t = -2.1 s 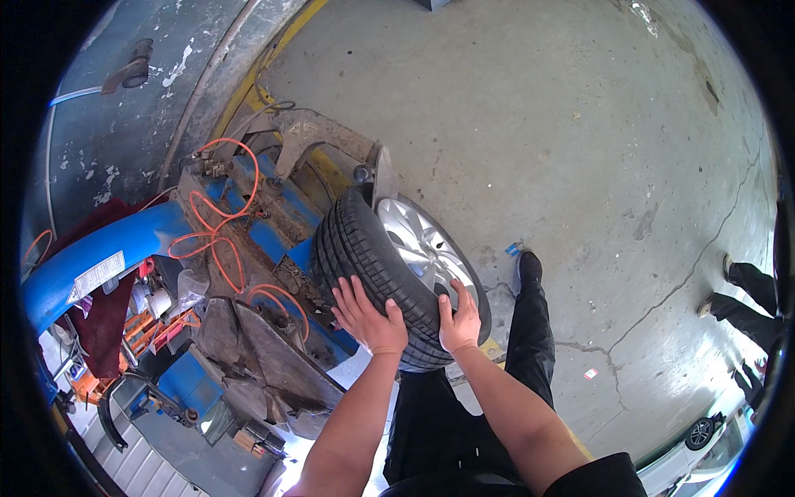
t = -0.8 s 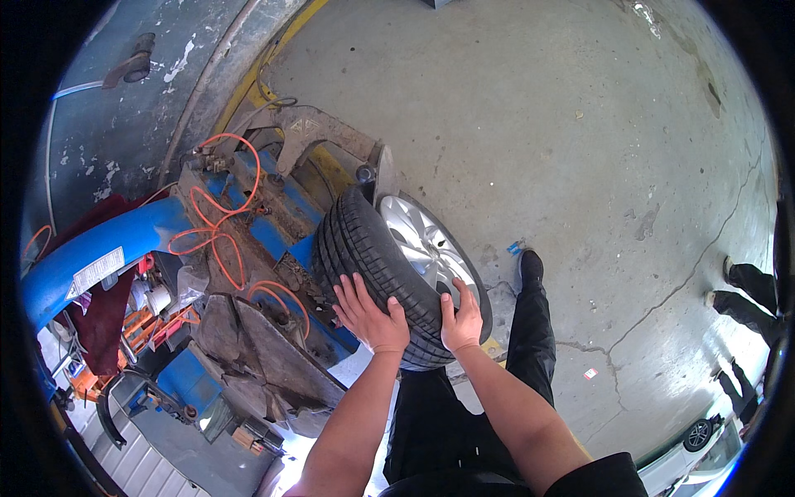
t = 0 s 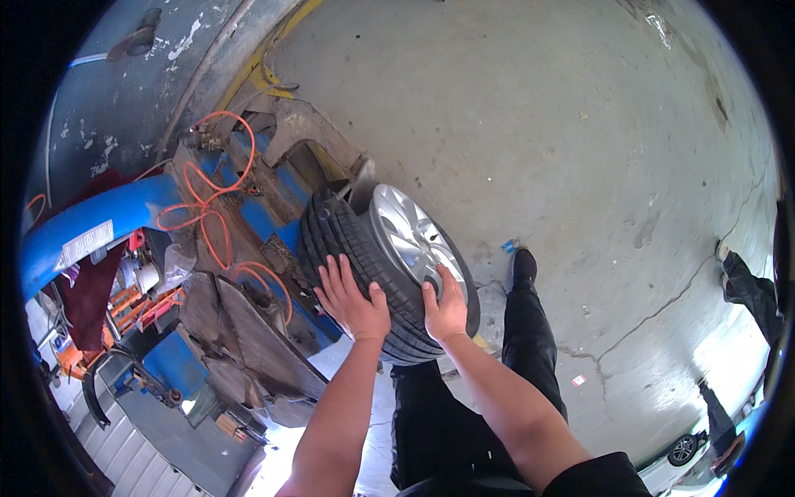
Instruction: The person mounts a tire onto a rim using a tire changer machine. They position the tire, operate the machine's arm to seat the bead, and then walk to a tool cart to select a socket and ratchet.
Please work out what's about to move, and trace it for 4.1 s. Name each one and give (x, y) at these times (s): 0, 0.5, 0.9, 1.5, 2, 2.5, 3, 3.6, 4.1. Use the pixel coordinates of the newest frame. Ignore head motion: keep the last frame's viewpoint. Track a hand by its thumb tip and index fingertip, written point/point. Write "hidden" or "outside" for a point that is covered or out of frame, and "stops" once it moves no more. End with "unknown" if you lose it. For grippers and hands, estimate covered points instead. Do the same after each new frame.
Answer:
car wheel with black tire and silver rim: (390, 267) (386, 273) (388, 261) (388, 268) (411, 260) (400, 299) (411, 293) (389, 268) (387, 259)
bead breaker arm with blade and lever handle: (323, 139) (323, 139) (323, 139) (323, 139) (323, 139) (323, 139) (327, 116) (332, 101) (333, 100)
left hand: (373, 284)/(341, 256) (345, 342)/(335, 325) (426, 351)/(414, 335) (370, 351)/(383, 327) (430, 334)/(433, 321) (416, 335)/(380, 315) (436, 336)/(401, 314) (382, 283)/(349, 256) (360, 256)/(332, 228)
right hand: (425, 284)/(441, 267) (462, 287)/(467, 284) (459, 263)/(462, 276) (454, 277)/(442, 287) (477, 274)/(461, 286) (406, 290)/(417, 249) (341, 193)/(343, 180) (384, 65)/(392, 61) (365, 105)/(373, 102)

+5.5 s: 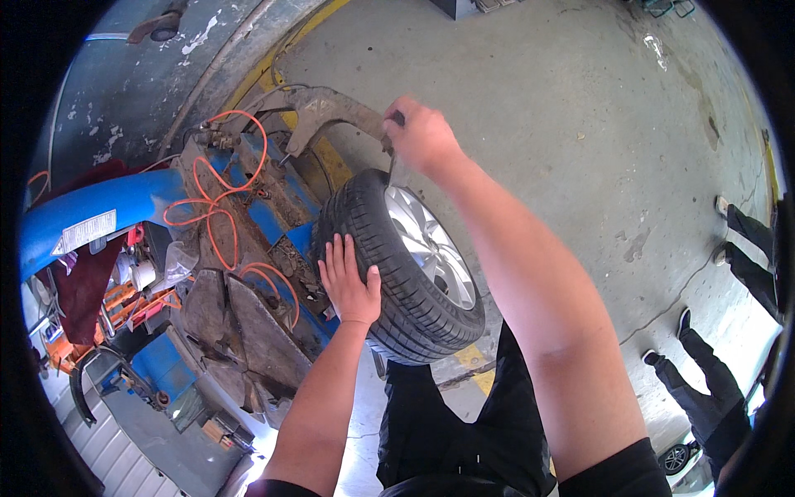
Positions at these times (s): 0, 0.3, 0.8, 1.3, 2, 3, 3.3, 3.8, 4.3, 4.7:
car wheel with black tire and silver rim: (400, 265) (401, 266) (395, 274) (405, 275) (415, 275) (404, 305) (427, 317) (440, 338) (433, 341) (465, 351)
bead breaker arm with blade and lever handle: (354, 114) (350, 118) (346, 140) stops
left hand: (374, 265)/(347, 236) (375, 265)/(346, 237) (372, 267)/(345, 238) (403, 298)/(407, 281) (404, 295)/(405, 276) (394, 357)/(373, 351) (449, 416)/(440, 417) (454, 348)/(447, 325) (475, 354)/(459, 352) (499, 435)/(473, 428)
right hand: (388, 123)/(393, 118) (377, 140)/(381, 135) (415, 230)/(431, 206) (404, 339)/(435, 303) (428, 353)/(445, 320) (459, 338)/(461, 309) (484, 357)/(483, 343) (479, 379)/(485, 367) (485, 378)/(480, 374) (554, 374)/(524, 372)

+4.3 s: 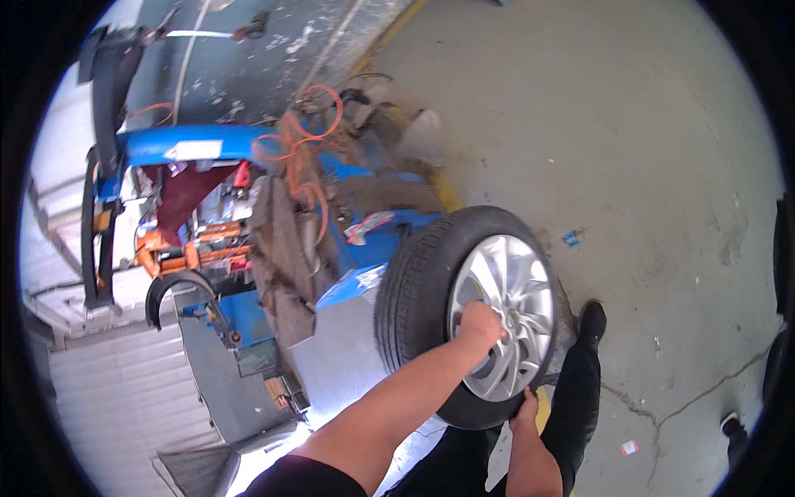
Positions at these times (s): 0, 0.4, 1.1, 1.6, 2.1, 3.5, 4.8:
car wheel with black tire and silver rim: (470, 316) (463, 298) (263, 304) (278, 301) (268, 287) (258, 315) (266, 264)
left hand: (503, 334)/(486, 328) (440, 404)/(417, 379) (215, 352)/(213, 337) (245, 334)/(241, 326) (233, 304)/(231, 291) (252, 332)/(243, 306) (280, 334)/(310, 331)
right hand: (525, 387)/(524, 384) (594, 390)/(562, 382) (402, 359)/(390, 341) (372, 375)/(365, 355) (355, 349)/(353, 340) (282, 352)/(285, 337) (265, 287)/(273, 268)

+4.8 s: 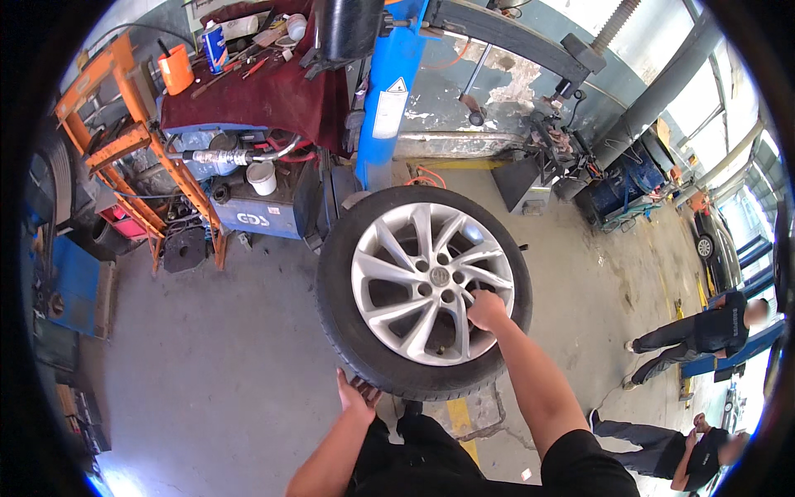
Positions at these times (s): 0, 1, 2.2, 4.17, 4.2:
car wheel with black tire and silver rim: (426, 290) (425, 311) (421, 293) stops
left hand: (339, 368)/(362, 373) (397, 349)/(388, 338) (391, 329)/(382, 313) (387, 326)/(375, 315) (387, 326)/(374, 315)
right hand: (470, 311)/(468, 300) (468, 335)/(469, 323) (482, 325)/(489, 301) stops

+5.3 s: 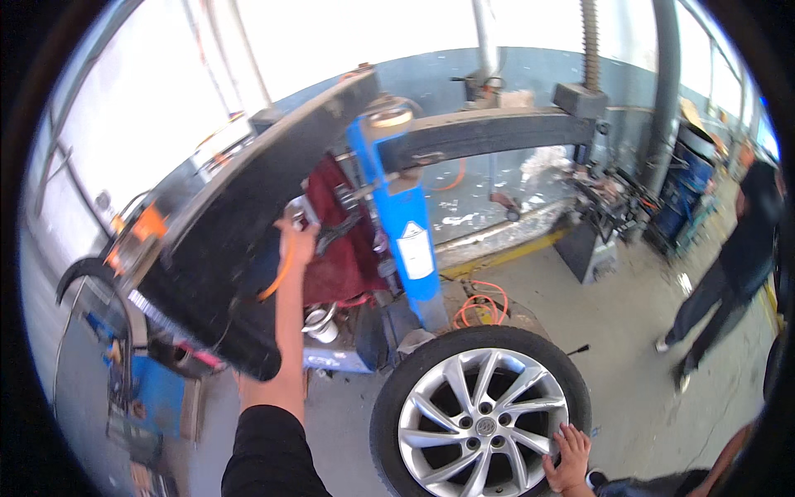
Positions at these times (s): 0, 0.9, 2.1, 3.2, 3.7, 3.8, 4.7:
tire changer assist arm with press rod: (217, 292) (235, 266) hidden hidden outside outside outside
left hand: (315, 222)/(293, 205) (300, 309)/(293, 294) unknown
right hand: (544, 461)/(556, 438) (544, 448)/(555, 427) outside outside outside outside outside

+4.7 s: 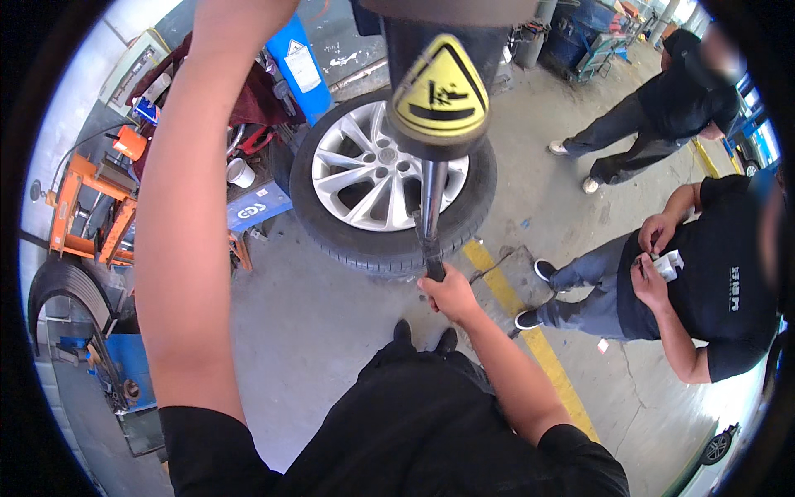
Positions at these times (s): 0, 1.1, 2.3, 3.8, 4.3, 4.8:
tire changer assist arm with press rod: (439, 93) (413, 49) (338, 35) (677, 211) (517, 125) (327, 6)
left hand: outside outside (271, 126)/(242, 109) (325, 165)/(312, 143) unknown
right hand: (419, 281)/(427, 282) (407, 286)/(414, 282) (412, 295)/(436, 296) (327, 276)/(332, 265) (438, 293)/(456, 293) (421, 289)/(435, 296)

